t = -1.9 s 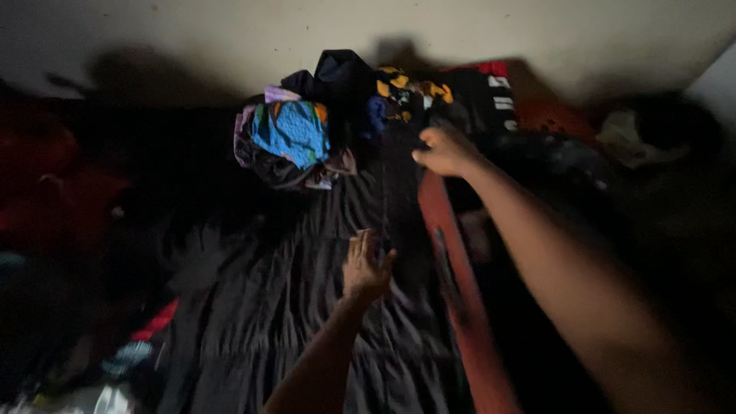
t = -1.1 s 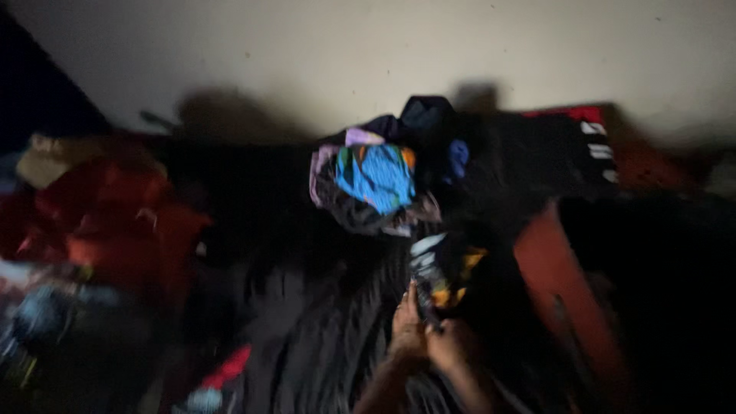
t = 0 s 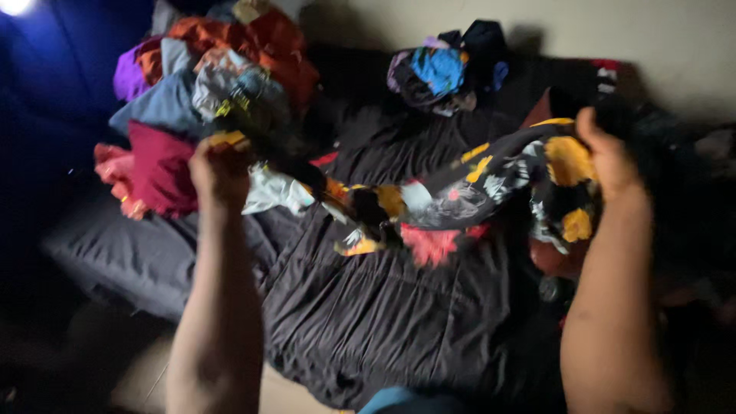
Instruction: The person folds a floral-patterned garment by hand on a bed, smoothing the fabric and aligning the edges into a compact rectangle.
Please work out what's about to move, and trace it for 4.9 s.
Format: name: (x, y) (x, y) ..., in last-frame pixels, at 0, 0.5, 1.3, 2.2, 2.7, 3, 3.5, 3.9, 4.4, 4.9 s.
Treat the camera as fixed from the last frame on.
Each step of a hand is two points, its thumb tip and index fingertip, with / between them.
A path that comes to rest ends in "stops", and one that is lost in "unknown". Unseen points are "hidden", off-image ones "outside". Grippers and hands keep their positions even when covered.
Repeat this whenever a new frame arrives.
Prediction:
black floral-patterned garment: (431, 205) (382, 255) (363, 251) (363, 221) (434, 253) (445, 251) (430, 258) (392, 260) (392, 255) (479, 254)
left hand: (209, 138)/(221, 131) (327, 253)/(331, 252) (179, 174)/(184, 173) (351, 180)/(358, 187) (422, 236)/(429, 245) (419, 259)/(432, 257) (409, 243)/(412, 251) (341, 212)/(351, 220) (354, 218)/(359, 225) (365, 247)/(357, 257)
right hand: (582, 113)/(549, 138) (398, 247)/(400, 248) (320, 192)/(325, 191) (365, 190)/(369, 190) (442, 224)/(447, 224) (436, 261)/(443, 270) (428, 259)/(424, 256) (464, 223)/(459, 223) (422, 236)/(424, 238) (600, 166)/(592, 169)

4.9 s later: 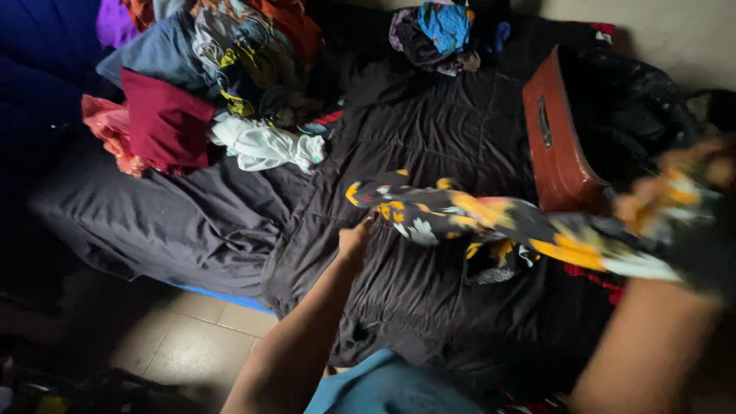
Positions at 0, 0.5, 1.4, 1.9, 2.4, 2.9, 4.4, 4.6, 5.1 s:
black floral-patterned garment: (495, 224) (461, 247) (361, 186) (323, 228) (329, 227) stops
left hand: (371, 217)/(363, 228) (399, 212)/(398, 216) (246, 12)/(268, 14) (370, 238)/(361, 256) (397, 224)/(407, 228) (401, 229)/(397, 240) (400, 226)/(400, 233) (401, 225)/(398, 231) (370, 228)/(376, 227)
right hand: (634, 143)/(623, 145) (496, 252)/(497, 260) (463, 129)/(442, 134) (394, 278)/(403, 252) (433, 205)/(427, 209) (423, 240)/(419, 214) (414, 227)/(412, 226) (405, 238)/(400, 236) (506, 194)/(495, 194)

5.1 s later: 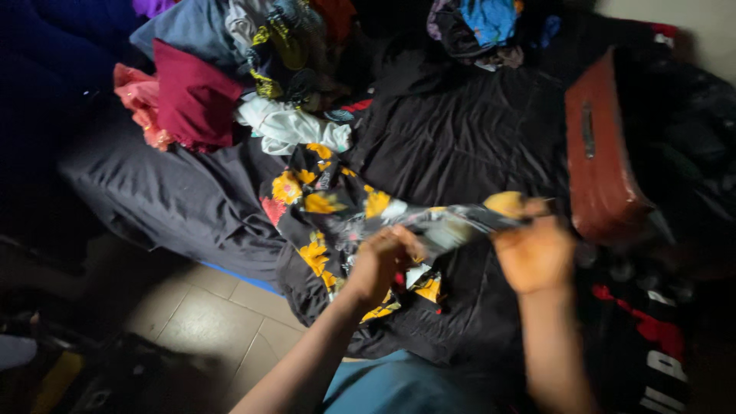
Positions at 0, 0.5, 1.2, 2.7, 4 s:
black floral-patterned garment: (351, 224) (384, 235) (388, 242) (431, 265) (416, 255)
left hand: (394, 234)/(400, 233) (342, 202)/(328, 198) (376, 191)/(385, 195) (437, 207)/(432, 199) (394, 179)/(405, 191)
right hand: (545, 217)/(533, 215) (521, 210)/(521, 207) (394, 206)/(400, 183) (453, 221)/(451, 216) (467, 215)/(461, 221)

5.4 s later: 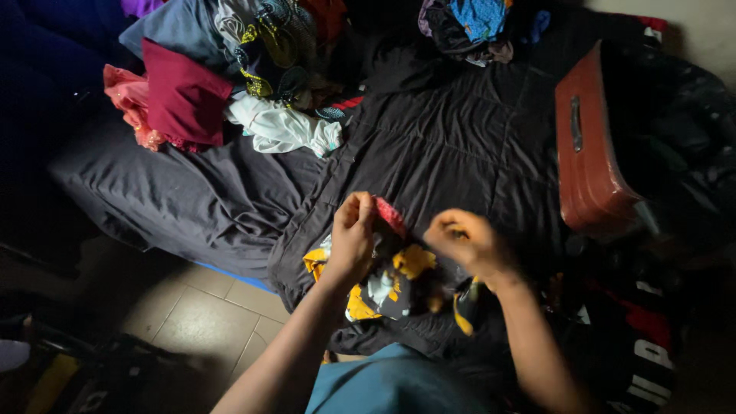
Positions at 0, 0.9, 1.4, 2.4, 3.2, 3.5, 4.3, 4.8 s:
left hand: (366, 197)/(373, 208) (407, 228)/(408, 244) (402, 220)/(405, 228) (376, 211)/(378, 218) (412, 229)/(406, 233) (408, 227)/(405, 236) (401, 198)/(400, 212) (408, 223)/(403, 231)
right hand: (435, 236)/(432, 235) (414, 233)/(418, 229) (412, 237)/(408, 236) (445, 233)/(437, 222) (420, 237)/(424, 236) (419, 237)/(411, 237) (422, 233)/(431, 228) (418, 239)/(427, 238)

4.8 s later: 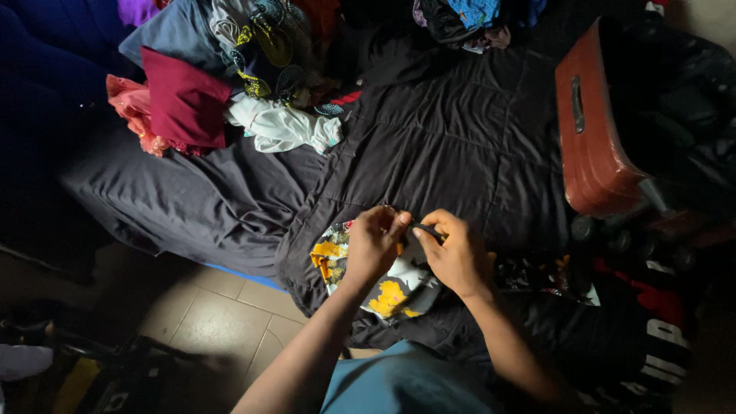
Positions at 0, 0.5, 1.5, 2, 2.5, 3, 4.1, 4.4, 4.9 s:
black floral-patterned garment: (389, 271) (392, 272) (393, 274) (406, 266) (379, 272) (389, 251) (411, 244) (405, 247) (415, 251)
left hand: (407, 215)/(403, 223) (409, 218)/(409, 228) (407, 218)/(408, 230) (353, 202)/(361, 208) (273, 233)/(280, 241) (365, 228)/(350, 222) (378, 204)/(390, 170) (376, 198)/(385, 192) (391, 212)/(385, 200)
right hand: (419, 230)/(427, 229) (419, 235)/(413, 229) (416, 226)/(419, 228) (483, 196)/(476, 197) (430, 233)/(436, 214) (412, 191)/(410, 184) (455, 183)/(443, 180) (430, 200)/(422, 200) (436, 214)/(424, 204)

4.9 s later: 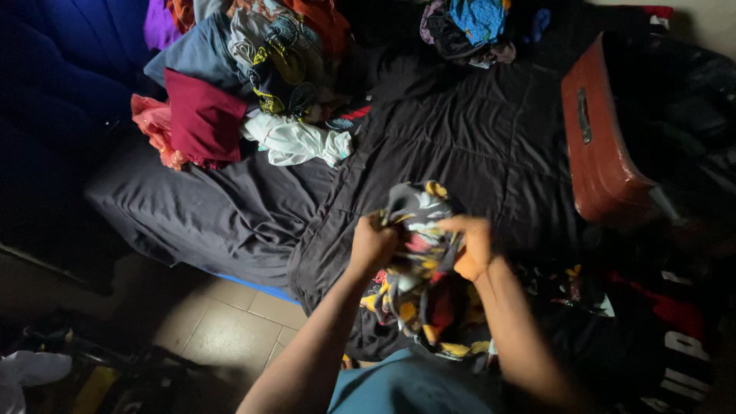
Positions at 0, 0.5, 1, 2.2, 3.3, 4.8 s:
black floral-patterned garment: (420, 265) (422, 272) (420, 285) (426, 279) (430, 285) (429, 290)
left hand: (395, 227)/(389, 215) (411, 238)/(379, 226) (397, 229)/(416, 230) (416, 227)/(410, 231) (396, 199)/(411, 199) (409, 231)/(391, 220)
right hand: (440, 228)/(427, 219) (445, 226)/(440, 224) (432, 236)/(435, 226) (466, 205)/(454, 202) (439, 200)/(440, 206) (458, 196)/(448, 203)

